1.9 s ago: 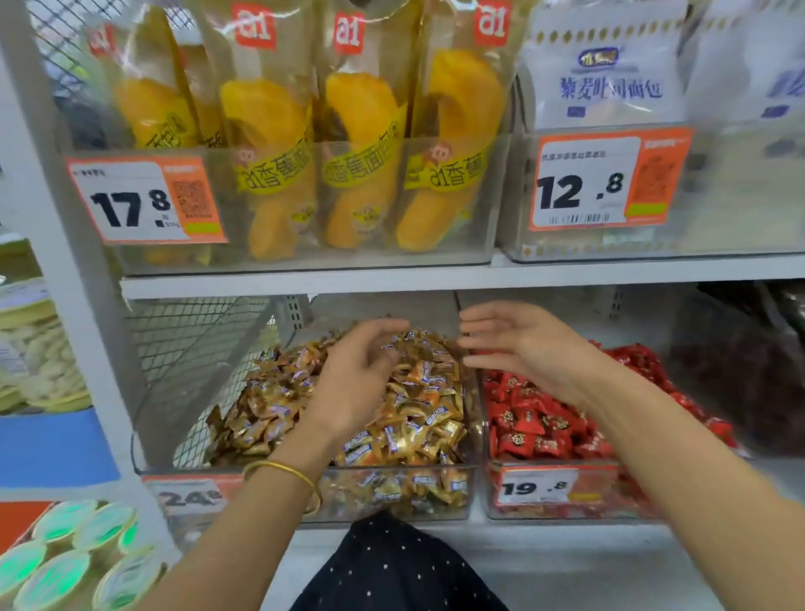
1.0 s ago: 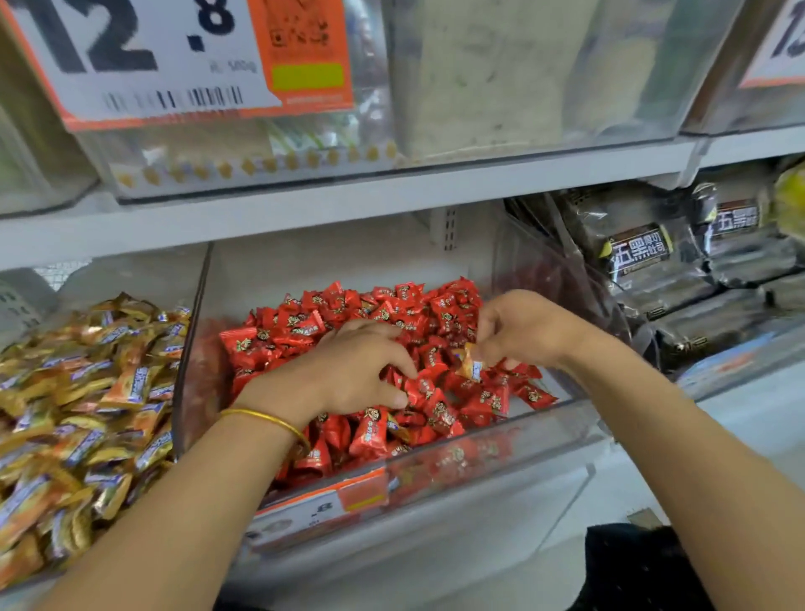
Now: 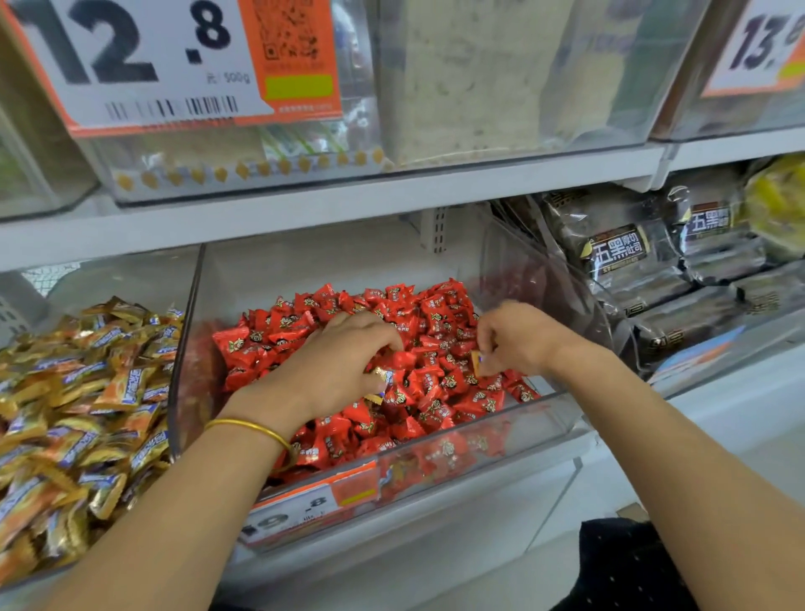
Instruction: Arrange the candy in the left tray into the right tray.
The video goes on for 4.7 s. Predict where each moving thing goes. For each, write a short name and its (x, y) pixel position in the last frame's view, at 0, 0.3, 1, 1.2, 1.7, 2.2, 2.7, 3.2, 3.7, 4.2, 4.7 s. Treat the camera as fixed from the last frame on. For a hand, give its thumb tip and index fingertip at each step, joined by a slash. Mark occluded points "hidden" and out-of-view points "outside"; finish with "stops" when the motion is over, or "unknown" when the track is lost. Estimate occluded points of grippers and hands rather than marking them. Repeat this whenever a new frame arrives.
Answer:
bunch of gold-wrapped candies: (478, 363) (436, 389) hidden hidden hidden (451, 396) (487, 332) (517, 329) (465, 329) (448, 333) (508, 313)
gold-wrapped candy: (379, 383) (381, 359) (375, 353) (406, 367) (395, 388) (394, 371) (455, 410) (449, 403) (405, 317) hidden hidden
left hand: (389, 383)/(406, 346) (393, 372)/(392, 353) (393, 364)/(403, 361) (411, 376)/(430, 380) (402, 392)/(412, 394) (407, 374)/(416, 383) (460, 423)/(473, 406) (457, 420)/(456, 419) (435, 333)/(432, 318) (435, 303)/(455, 289) (437, 450)/(464, 357)
right hand: (479, 371)/(487, 354) (436, 386)/(413, 396) (466, 387)/(458, 391) (423, 414)/(420, 414) (424, 421)/(448, 409) (460, 393)/(469, 403) (490, 336)/(487, 312) (481, 297)/(500, 311) (438, 311)/(457, 316) (427, 281)/(407, 309) (482, 285)/(485, 297)

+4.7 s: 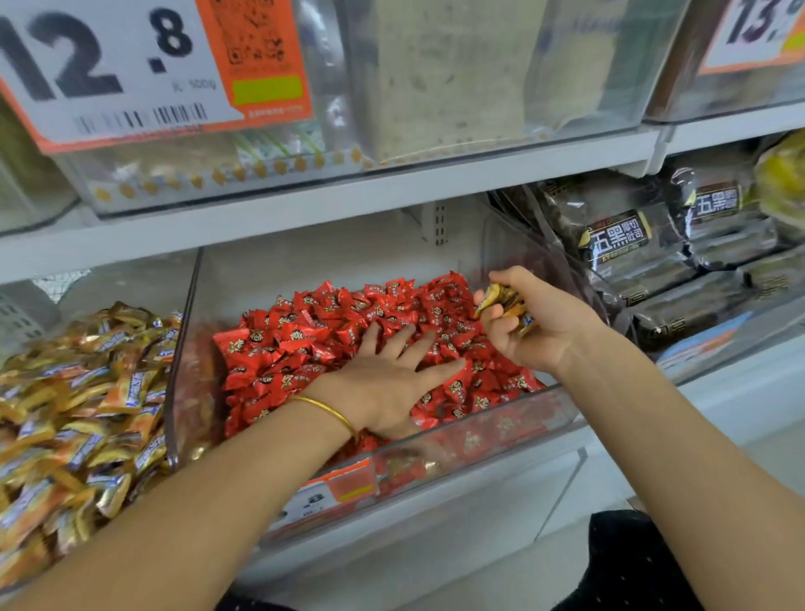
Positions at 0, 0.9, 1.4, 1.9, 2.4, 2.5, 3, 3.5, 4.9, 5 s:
bunch of gold-wrapped candies: (506, 306) (503, 313) (508, 326) (459, 351) (456, 424) (456, 427) (472, 374) (490, 341) hidden hidden
gold-wrapped candy: hidden hidden (463, 344) (443, 356) hidden hidden hidden hidden hidden hidden
small bunch of gold-wrapped candies: hidden hidden hidden hidden (392, 400) (383, 387) (370, 415) (382, 350) hidden hidden
left hand: (439, 445)/(465, 351) (436, 452)/(457, 430) (462, 369)/(450, 351) (416, 422)/(414, 420) (396, 378)/(396, 386) (387, 356)/(388, 364) (375, 432)/(409, 411) (411, 369)/(403, 359) (215, 316)/(251, 252) (225, 311)/(264, 252)
right hand: (478, 278)/(482, 290) (474, 279)/(485, 290) (466, 290)/(484, 297) (430, 342)/(427, 338) (433, 458)/(424, 439) (433, 462)/(420, 444) (439, 382)/(433, 370) (454, 326)/(453, 321) (234, 388)/(225, 343) (241, 400)/(236, 341)

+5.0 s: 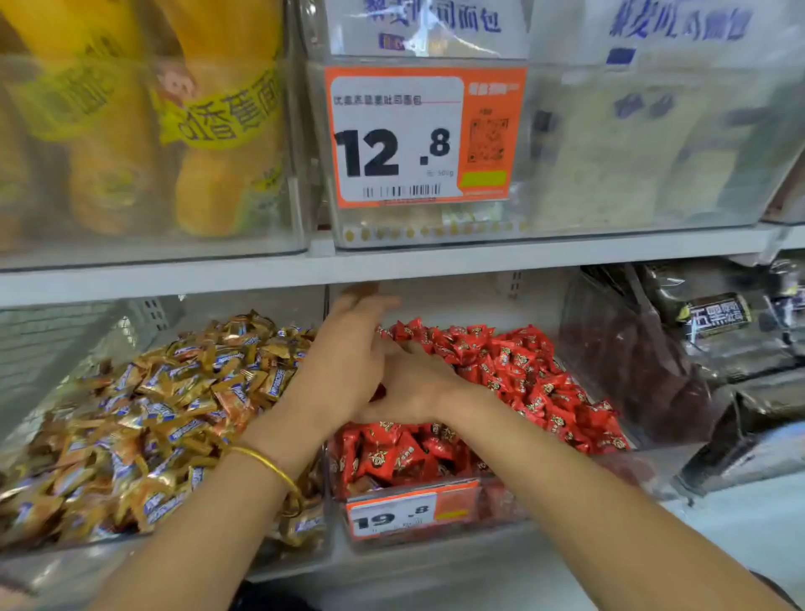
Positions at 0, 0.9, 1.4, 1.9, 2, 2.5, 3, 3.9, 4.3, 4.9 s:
left hand: (363, 330)/(399, 285) (437, 363)/(461, 326) (414, 389)/(411, 350) (432, 389)/(419, 367) (428, 388)/(414, 367) (439, 353)/(444, 339) (424, 355)/(429, 348) (410, 358)/(436, 344) (427, 334)/(445, 318) (435, 362)/(440, 353)
right hand: (349, 409)/(346, 357) (503, 429)/(497, 410) (451, 387)/(443, 360) (494, 317)/(484, 332) (488, 314)/(475, 326) (487, 345)/(456, 338) (481, 332)/(447, 318) (461, 329)/(464, 334) (466, 310)/(468, 319) (459, 390)/(438, 346)

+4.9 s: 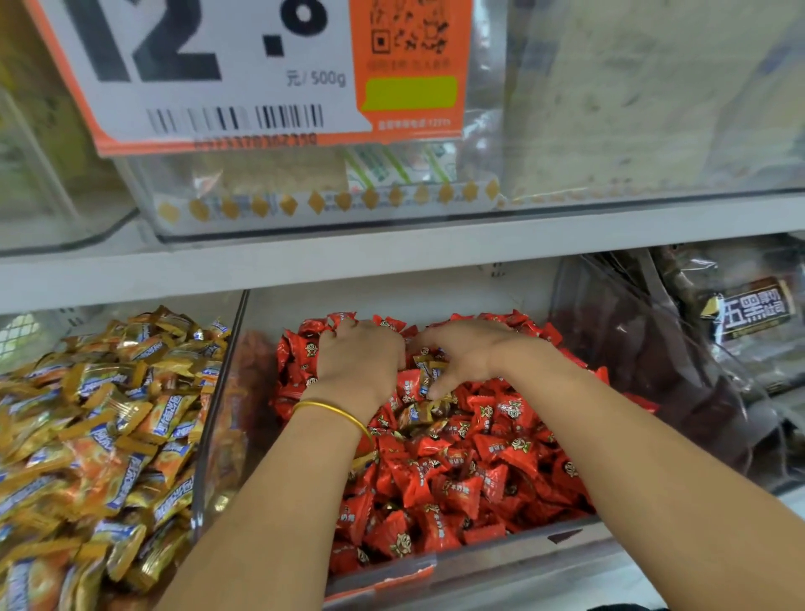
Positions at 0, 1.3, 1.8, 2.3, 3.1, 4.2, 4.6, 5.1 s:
bunch of gold-wrapped candies: hidden (537, 345) (539, 344) (361, 392) hidden hidden hidden hidden
small bunch of gold-wrapped candies: (421, 413) (437, 403) (450, 381) (233, 393) hidden hidden hidden hidden
left hand: (396, 365)/(404, 351) (427, 410)/(453, 370) (448, 392)/(443, 365) (254, 399)/(236, 417) (289, 380)/(339, 316) (383, 376)/(402, 337) (398, 383)/(388, 345) (361, 360)/(379, 335)
right hand: (426, 397)/(404, 341) (515, 325)/(504, 311) (518, 326)/(511, 318) (292, 356)/(295, 347) (432, 309)/(419, 285) (419, 405)/(403, 361) (386, 404)/(384, 368) (410, 366)/(405, 347)

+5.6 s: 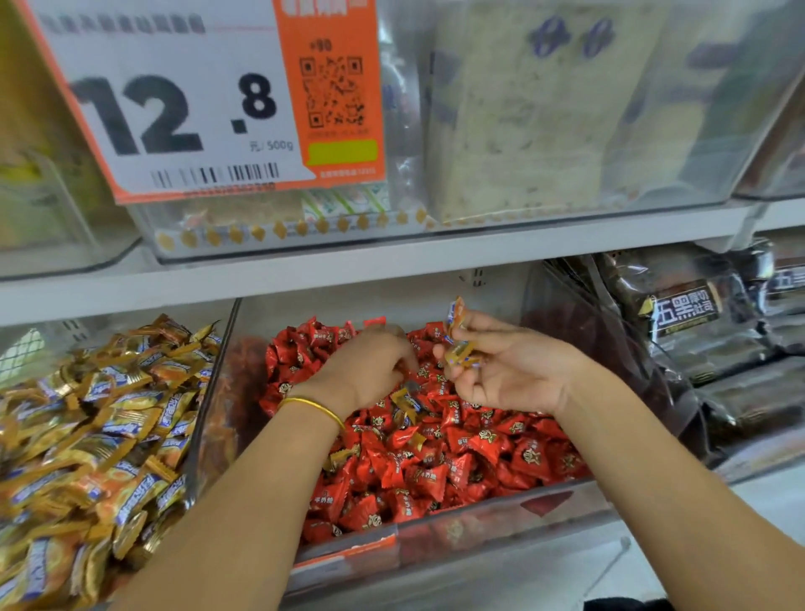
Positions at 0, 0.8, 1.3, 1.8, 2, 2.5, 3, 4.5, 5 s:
bunch of gold-wrapped candies: (459, 338) (478, 358) (496, 360) (478, 363) (459, 367) (467, 367) (451, 366) hidden hidden
small bunch of gold-wrapped candies: (407, 402) (415, 404) (420, 405) (410, 356) (404, 357) (411, 356) (349, 371) hidden hidden
left hand: (402, 371)/(420, 363) (441, 440)/(429, 397) (422, 436)/(433, 414) (429, 366)/(431, 352) (432, 365)/(431, 352) (416, 331)/(434, 330) (378, 358)/(393, 336) (377, 447)/(390, 404) (393, 443)/(412, 421)
right hand: (447, 338)/(450, 325) (496, 357)/(461, 337) (470, 312)/(476, 342) (449, 355)/(441, 340) (424, 359)/(420, 353) (441, 348)/(439, 345) (427, 343)/(408, 343) (397, 450)/(386, 435) (420, 427)/(404, 417)

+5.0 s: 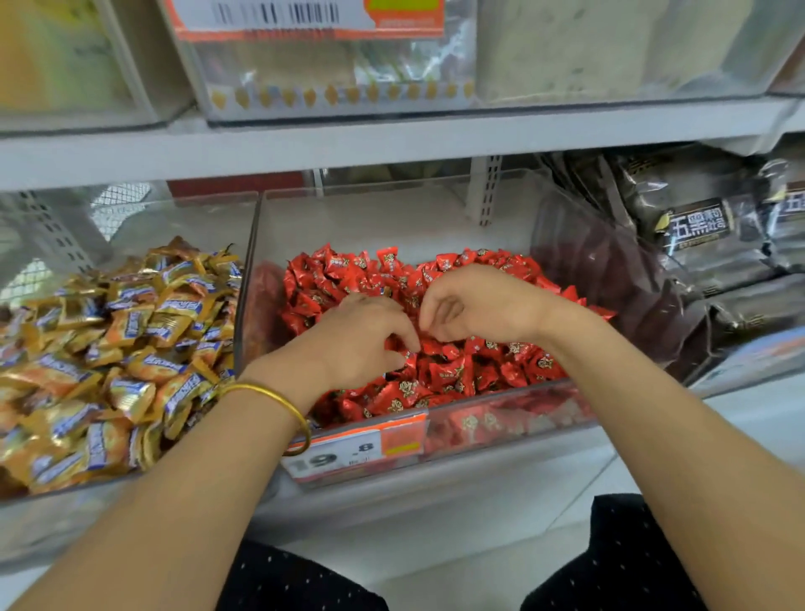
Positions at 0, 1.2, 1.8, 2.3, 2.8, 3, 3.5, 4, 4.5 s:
bunch of gold-wrapped candies: hidden hidden hidden hidden (413, 309) (435, 283) (453, 287) (485, 281) (459, 294)
gold-wrapped candy: hidden hidden hidden (381, 362) (381, 362) (386, 343) (400, 289) hidden hidden
left hand: (412, 354)/(429, 336) (406, 360)/(412, 337) (383, 335)/(398, 313) (387, 332)/(389, 317) (383, 334)/(397, 327) (386, 372)/(400, 351) (406, 266)/(399, 269) (386, 297)/(390, 291) (445, 246)/(443, 248)
right hand: (437, 340)/(422, 331) (450, 376)/(444, 341) (426, 337)/(426, 332) (418, 314)/(402, 316) (409, 322)/(419, 314) (428, 281)/(438, 280) (418, 284)/(394, 272) (449, 256)/(454, 266) (418, 271)/(418, 261)

